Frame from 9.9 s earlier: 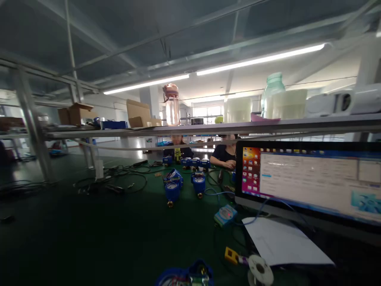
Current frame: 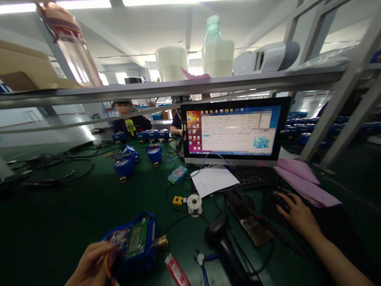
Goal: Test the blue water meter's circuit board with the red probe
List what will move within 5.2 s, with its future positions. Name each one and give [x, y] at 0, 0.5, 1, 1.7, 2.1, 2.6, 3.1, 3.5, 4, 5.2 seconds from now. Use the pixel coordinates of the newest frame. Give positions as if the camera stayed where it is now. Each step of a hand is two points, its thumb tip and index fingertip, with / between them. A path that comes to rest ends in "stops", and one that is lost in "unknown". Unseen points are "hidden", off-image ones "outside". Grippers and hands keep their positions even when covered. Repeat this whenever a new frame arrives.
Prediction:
blue water meter with exposed circuit board: [132, 245] [132, 245] [132, 245] [132, 245] [132, 245] [132, 245] [124, 250] [118, 277] outside outside
red stick-shaped probe: [177, 271] [177, 271] [173, 265] outside outside outside outside hidden hidden hidden
right hand: [280, 203]/[281, 194] outside/[185, 283] [169, 274]/[169, 275] [152, 279]/outside [153, 281]/outside [161, 267]/outside [137, 271]/[148, 208] outside/[145, 233] outside/[144, 259] outside/[144, 263]

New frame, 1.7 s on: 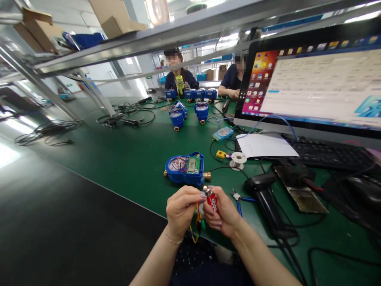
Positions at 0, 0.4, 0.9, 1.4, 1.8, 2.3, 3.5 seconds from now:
blue water meter with exposed circuit board: [186, 168] [186, 168] [186, 168] [186, 167] [186, 177] [189, 188] [187, 189]
red stick-shaped probe: [211, 200] [212, 200] [214, 194] [216, 188] hidden hidden hidden
orange and yellow test lead with clips: [198, 218] [200, 218] [195, 216] [179, 205] [179, 215] [189, 231] [188, 232]
left hand: [201, 199]/[204, 200] [202, 199]/[205, 200] [195, 198]/[197, 200] [179, 182]/[177, 184] [179, 193]/[179, 193] [184, 209]/[187, 207] [186, 207]/[188, 207]
right hand: [209, 185]/[213, 212] [208, 187]/[213, 213] [212, 184]/[213, 202] [195, 180]/[202, 147] [191, 191]/[202, 160] [194, 203]/[203, 173] [194, 204]/[202, 176]

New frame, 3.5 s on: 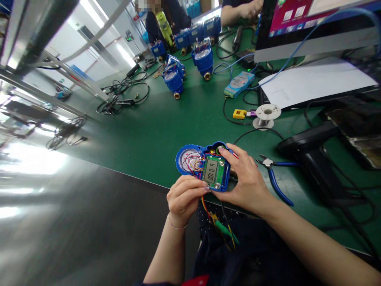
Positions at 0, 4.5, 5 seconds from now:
right hand: [215, 183]/[221, 149] outside outside

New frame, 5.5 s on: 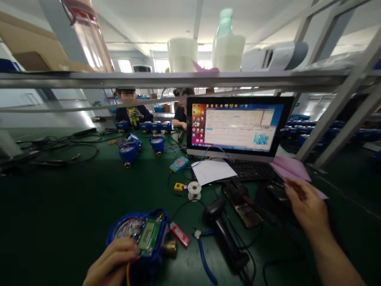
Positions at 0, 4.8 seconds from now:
right hand: [280, 190]/[280, 182] [272, 193]/[270, 186]

